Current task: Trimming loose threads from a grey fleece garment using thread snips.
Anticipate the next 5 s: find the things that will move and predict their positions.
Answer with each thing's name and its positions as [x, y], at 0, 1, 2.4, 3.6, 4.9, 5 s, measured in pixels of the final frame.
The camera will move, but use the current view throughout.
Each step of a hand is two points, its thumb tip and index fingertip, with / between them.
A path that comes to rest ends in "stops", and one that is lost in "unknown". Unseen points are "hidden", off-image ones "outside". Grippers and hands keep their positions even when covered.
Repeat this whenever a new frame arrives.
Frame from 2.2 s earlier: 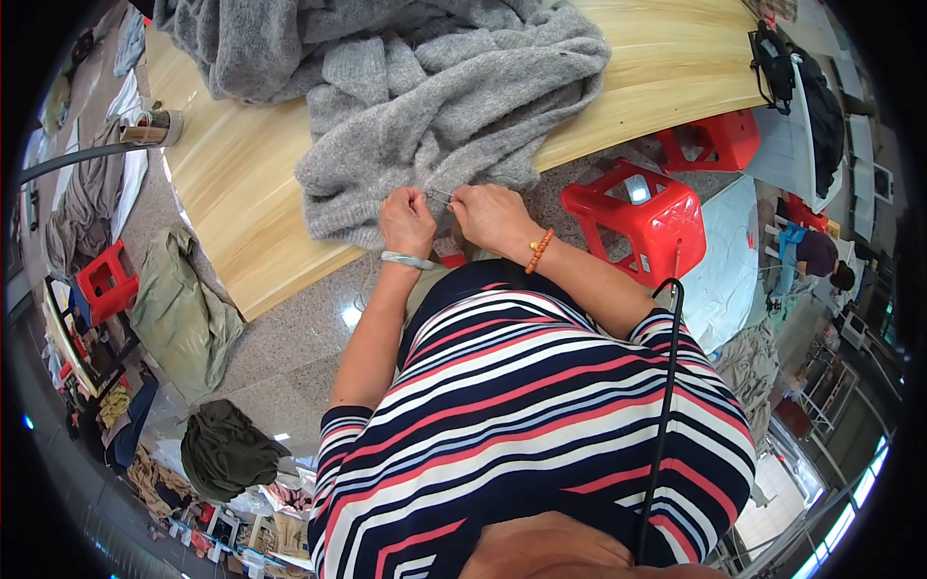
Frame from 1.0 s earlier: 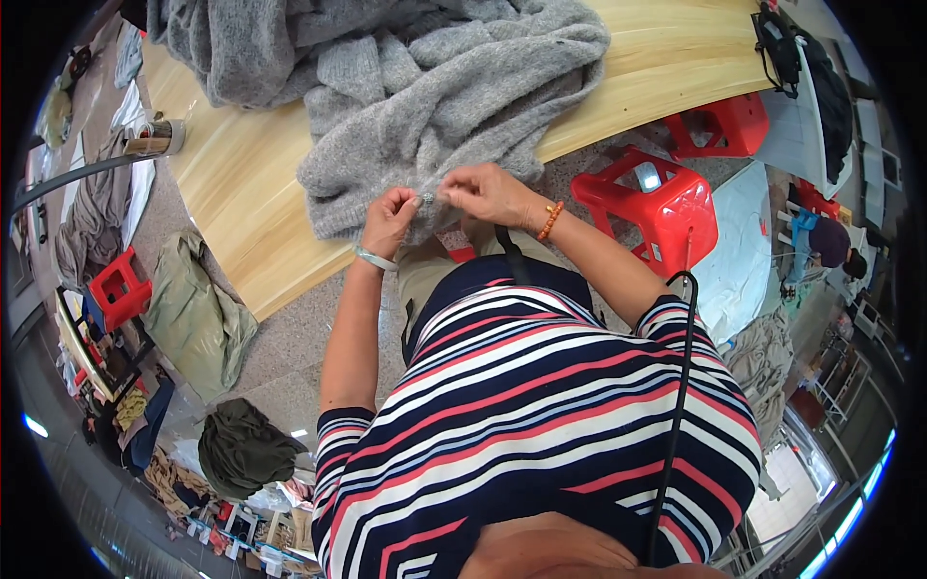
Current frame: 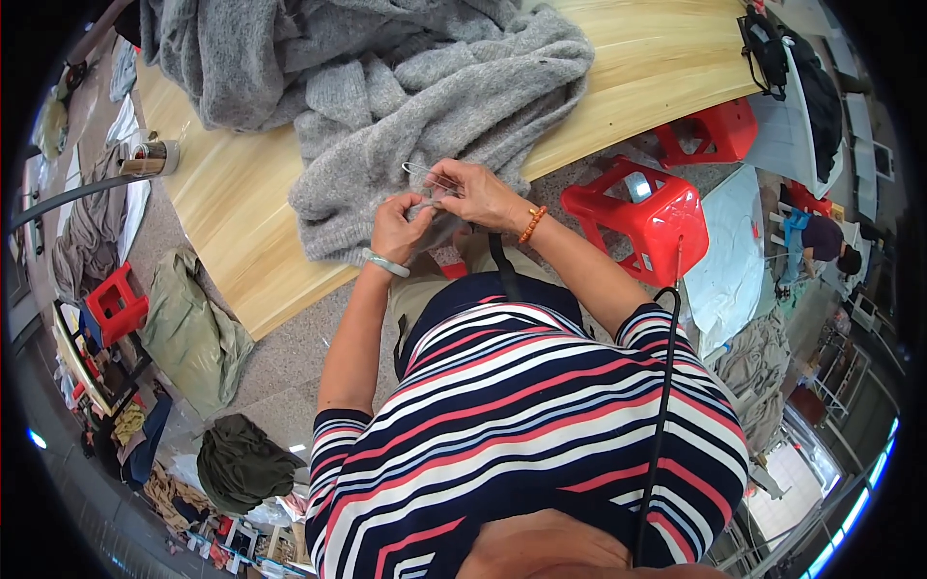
metal thread snips: [420, 174] [447, 210] [454, 214] [451, 206] [441, 204] [441, 203]
left hand: [430, 211]/[425, 205] [429, 213]/[426, 211] [430, 203]/[410, 184] [423, 202]/[422, 205] [410, 201]/[408, 203] [411, 200]/[408, 203]
right hand: [442, 198]/[432, 185] [464, 219]/[461, 211] [465, 225]/[452, 198] [462, 218]/[442, 190] [458, 214]/[429, 190] [458, 213]/[428, 189]

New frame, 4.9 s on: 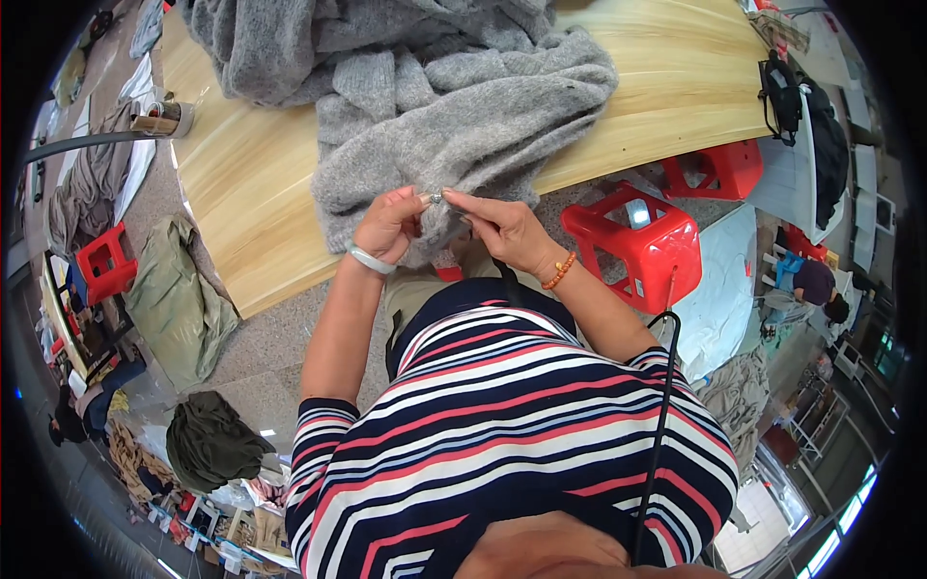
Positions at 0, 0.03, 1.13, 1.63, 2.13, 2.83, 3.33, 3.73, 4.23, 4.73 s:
left hand: [425, 200]/[422, 202] [426, 199]/[422, 202] [426, 207]/[428, 210] [422, 204]/[425, 204] [447, 219]/[439, 203] [434, 206]/[433, 201] [429, 196]/[429, 194] [436, 211]/[440, 203] stops
right hand: [471, 219]/[447, 192] [471, 218]/[447, 191] [468, 218]/[439, 190] [465, 227]/[444, 195] [475, 228]/[472, 173] [470, 231]/[469, 214] [471, 228]/[467, 209] stops

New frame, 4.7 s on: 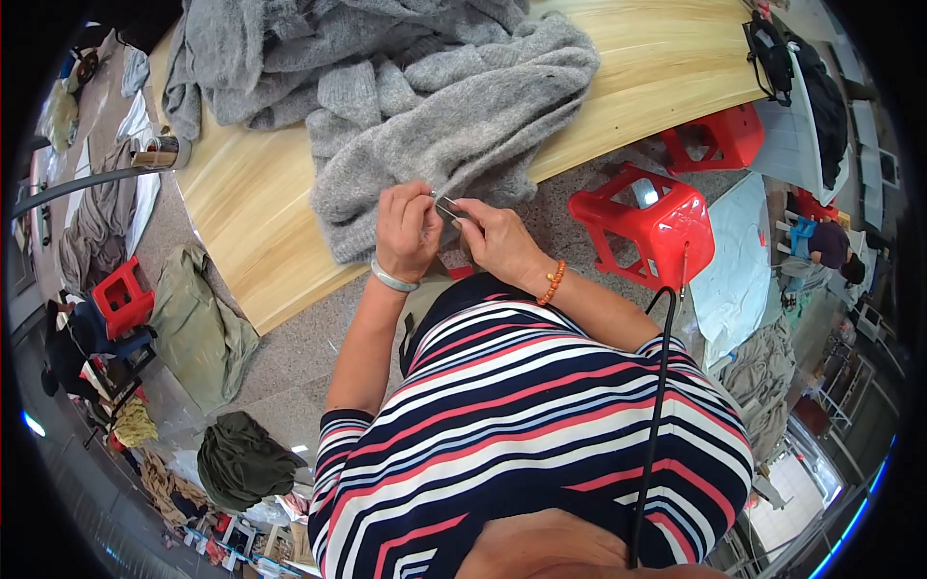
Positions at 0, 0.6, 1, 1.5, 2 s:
left hand: [427, 208]/[431, 202] [412, 199]/[411, 191] [419, 206]/[419, 200] [413, 201]/[411, 195] [417, 196]/[413, 191]

